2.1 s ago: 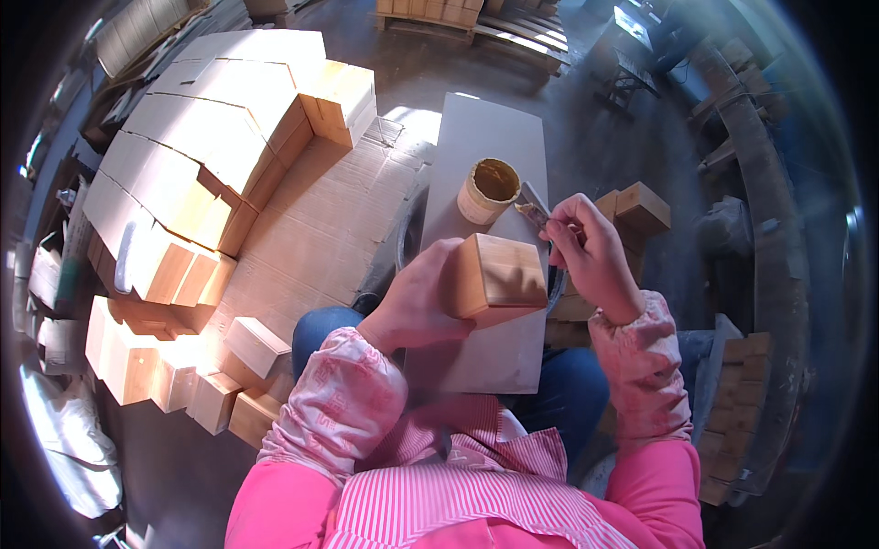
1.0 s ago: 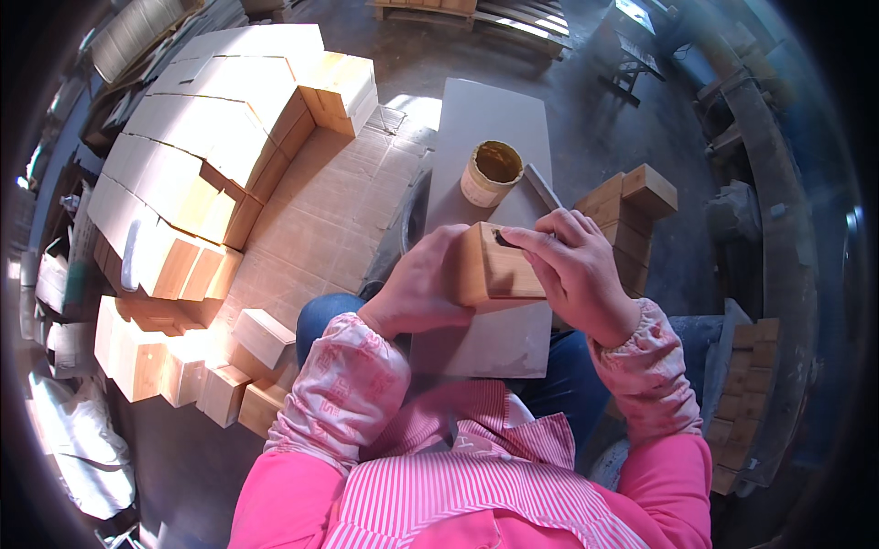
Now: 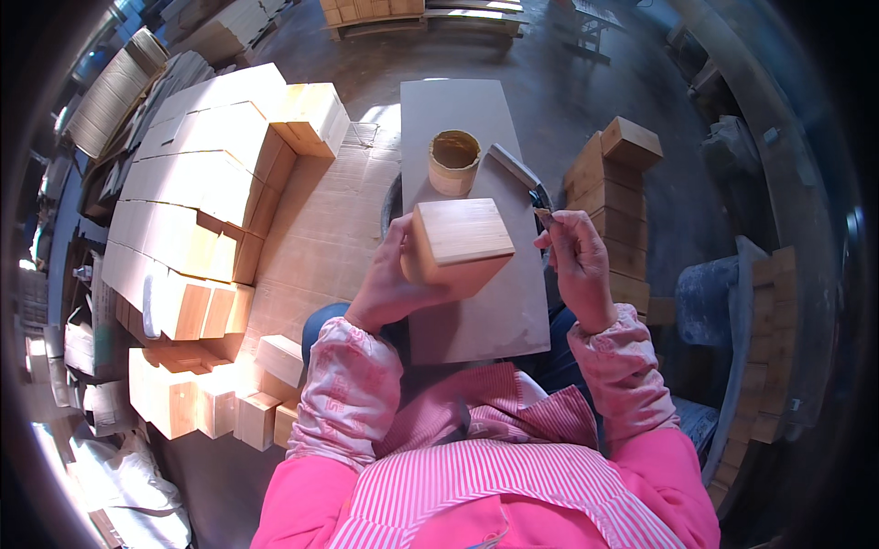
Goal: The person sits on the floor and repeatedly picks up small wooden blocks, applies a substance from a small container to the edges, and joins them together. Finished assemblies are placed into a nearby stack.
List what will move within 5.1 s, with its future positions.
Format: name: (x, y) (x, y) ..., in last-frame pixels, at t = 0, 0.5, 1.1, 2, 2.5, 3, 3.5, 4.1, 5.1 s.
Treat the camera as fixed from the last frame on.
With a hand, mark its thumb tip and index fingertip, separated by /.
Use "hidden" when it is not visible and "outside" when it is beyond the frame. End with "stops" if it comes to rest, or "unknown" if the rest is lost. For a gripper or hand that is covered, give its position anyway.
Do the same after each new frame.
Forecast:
small wooden box: (460, 247) (460, 247) (468, 250) (473, 277) (479, 275) (468, 266) (467, 266) (465, 262) (481, 278)
small metal putty scraper: (545, 220) (511, 247) (524, 243) (549, 239) (526, 266) (503, 246) (489, 244) (497, 291) (535, 267)
left hand: (450, 291)/(426, 214) (447, 295)/(426, 217) (451, 295)/(434, 218) (453, 265)/(460, 249) (452, 248)/(467, 262) (449, 248)/(441, 242) (451, 250)/(436, 242) (444, 236)/(451, 244) (456, 259)/(465, 241)
right hand: (551, 230)/(545, 225) (528, 256)/(516, 241) (535, 251)/(523, 238) (542, 247)/(527, 247) (525, 264)/(507, 271) (516, 260)/(504, 239) (506, 256)/(494, 241) (513, 303)/(503, 289) (517, 281)/(514, 260)

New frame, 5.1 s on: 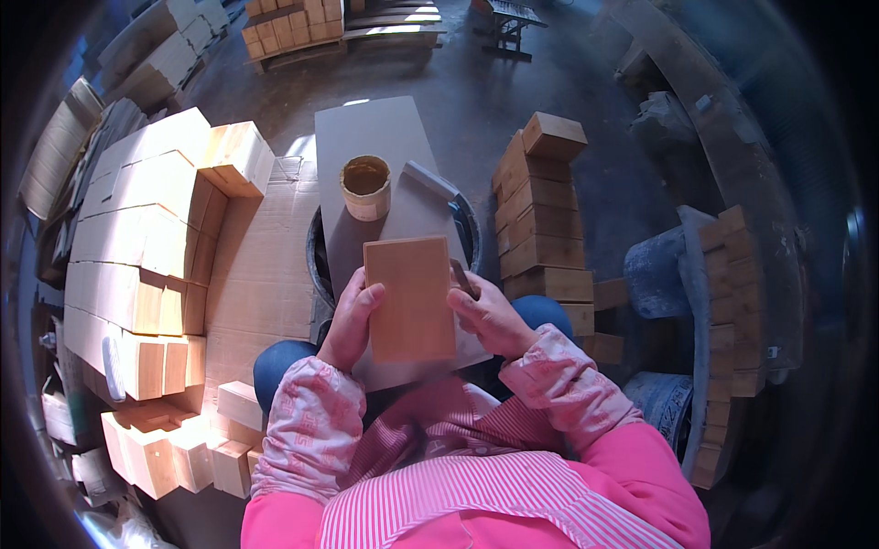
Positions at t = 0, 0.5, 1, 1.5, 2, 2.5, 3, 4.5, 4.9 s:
small wooden box: (409, 299) (547, 172) (556, 157) stops
small wooden box: (244, 159) (244, 159) (244, 159) (244, 159) (248, 158) (253, 199) (380, 286) (391, 315) (390, 314)
small metal putty scraper: (463, 279) (577, 165) (565, 170) hidden hidden hidden (458, 241) (411, 255) (415, 253)
left hand: (380, 285)/(390, 264) (403, 304)/(387, 267) (391, 305)/(372, 261) (240, 212)/(230, 215) (249, 161)/(223, 157) (240, 216)/(233, 213) (352, 308)/(344, 287) (360, 316)/(363, 298) (359, 316)/(364, 298)
right hand: (445, 296)/(442, 275) (556, 199)/(568, 148) (567, 178)/(557, 158) (477, 251)/(472, 266) (466, 247)/(469, 264) (450, 256)/(451, 264) (443, 249)/(432, 258) (434, 267)/(409, 249) (433, 265)/(412, 247)

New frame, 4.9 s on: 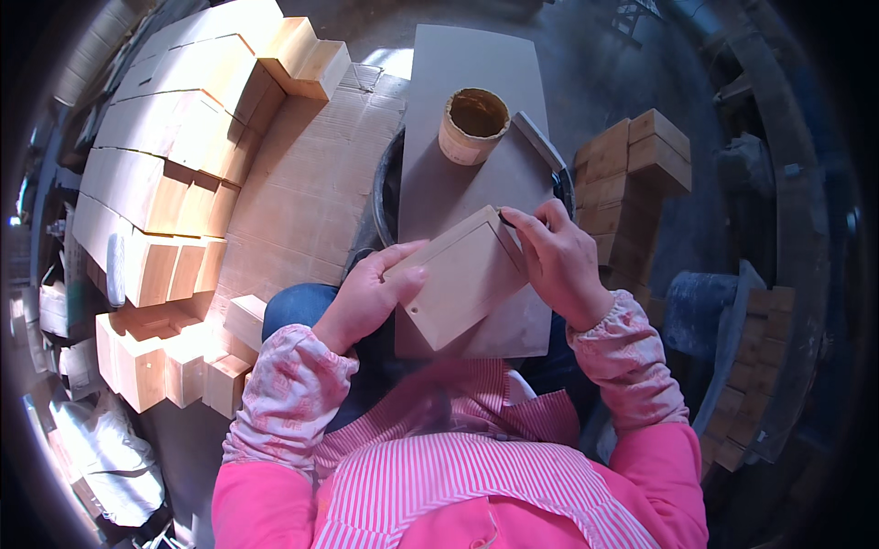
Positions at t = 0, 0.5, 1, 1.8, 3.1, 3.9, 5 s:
small wooden box: (457, 277) (455, 278) (461, 279) (476, 279) (476, 276) (486, 274) (481, 269)
small metal putty scraper: (505, 218) (496, 217) (564, 242) (523, 274) (525, 274) (551, 272) (554, 238)
left hand: (423, 272)/(429, 248) (423, 271)/(429, 248) (411, 264)/(412, 238) (470, 304)/(476, 246) (471, 302)/(479, 248) (453, 235)/(457, 221) (453, 248)/(453, 228)
right hand: (521, 238)/(506, 211) (518, 233)/(503, 215) (571, 258)/(565, 239) (533, 290)/(529, 271) (540, 286)/(531, 276) (530, 278)/(518, 252) (544, 243)/(532, 225)

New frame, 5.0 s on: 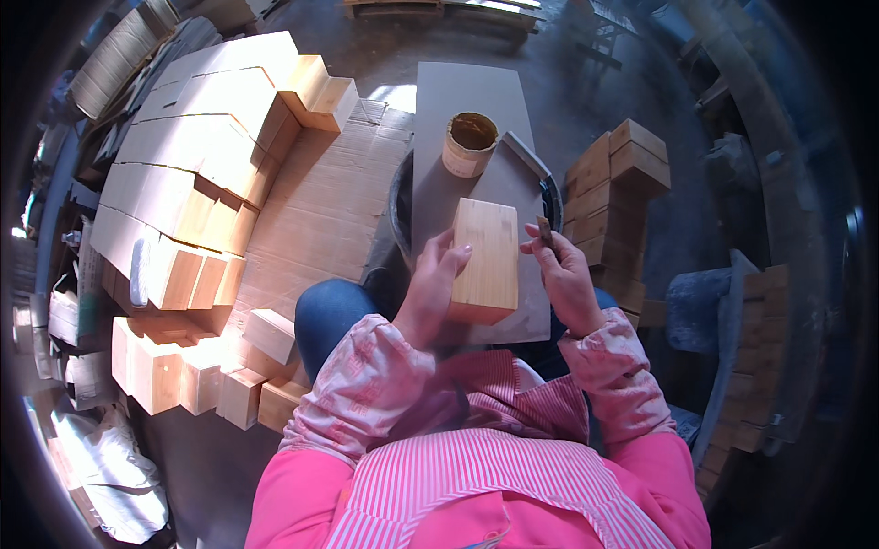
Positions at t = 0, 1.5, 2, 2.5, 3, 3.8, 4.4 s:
small wooden box: (483, 259) (490, 241) (495, 248) (505, 252) (505, 261) (504, 274) (498, 272)
small metal putty scraper: (545, 233) (545, 223) (548, 256) (554, 255) (532, 219) (531, 236) (530, 246)
left hand: (458, 247)/(458, 234) (476, 274)/(453, 206) (485, 296)/(460, 213) (489, 300)/(472, 211) unknown
right hand: (536, 238)/(526, 226) (533, 235)/(518, 236) (536, 263)/(521, 248) (548, 264)/(534, 246) (543, 231)/(533, 215) (510, 278)/(494, 259) (515, 259)/(500, 240)

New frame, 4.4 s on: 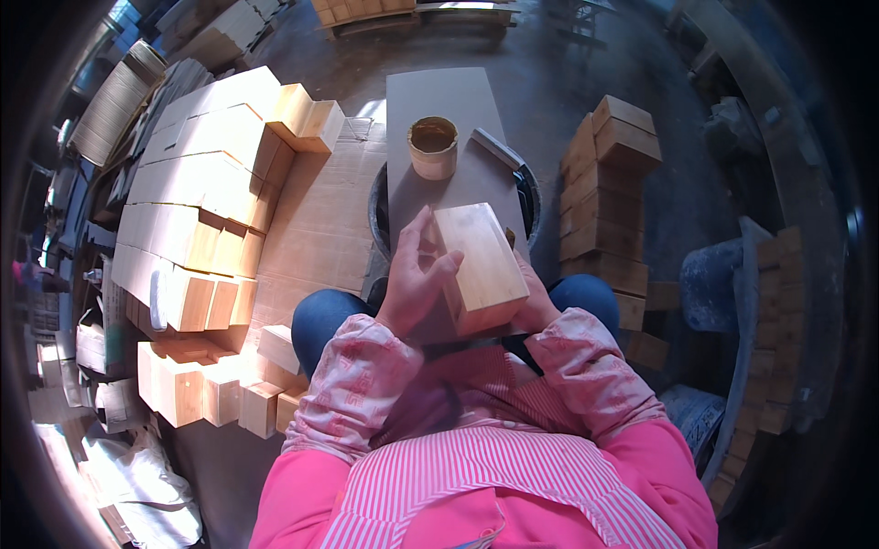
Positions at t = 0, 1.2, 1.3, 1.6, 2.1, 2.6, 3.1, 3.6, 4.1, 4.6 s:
small metal putty scraper: (511, 239) (508, 223) (501, 229) (496, 223) (486, 232) (491, 225) (487, 233) (490, 229) (481, 239) (476, 150)
left hand: (453, 255)/(427, 211) (463, 287)/(439, 235) (465, 289)/(441, 236) unknown
right hand: (496, 253)/(481, 236) (522, 232)/(512, 209) (514, 242)/(500, 222) (513, 230)/(499, 216) (502, 245)/(488, 228) (508, 235)/(497, 224) (495, 227)/(502, 237) (505, 240)/(501, 232) (502, 258)/(486, 234) (494, 156)/(495, 153)

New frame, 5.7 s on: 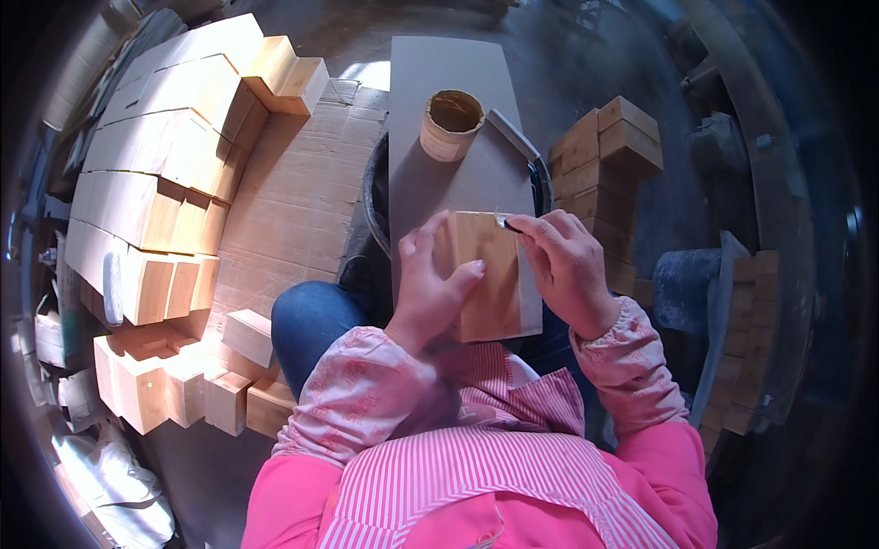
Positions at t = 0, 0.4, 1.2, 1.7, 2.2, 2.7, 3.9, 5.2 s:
small wooden box: (483, 276) (484, 276) (481, 276) (482, 275) (484, 276) (487, 246) (503, 254) (468, 246)
small metal putty scraper: (510, 225) (496, 213) (517, 215) (519, 212) (504, 211) (547, 217) (522, 209) (527, 213)
left hand: (475, 268)/(441, 215) (476, 270)/(441, 214) (474, 268)/(440, 215) (477, 269)/(441, 214) (479, 269)/(443, 213) (490, 284)/(459, 205) (492, 303)/(490, 246) (415, 216)/(446, 215)
right hand: (526, 237)/(519, 222) (513, 233)/(501, 210) (529, 229)/(520, 214) (534, 227)/(521, 208) (519, 227)/(507, 209) (538, 228)/(516, 219) (538, 219)/(527, 201) (513, 217)/(491, 219)

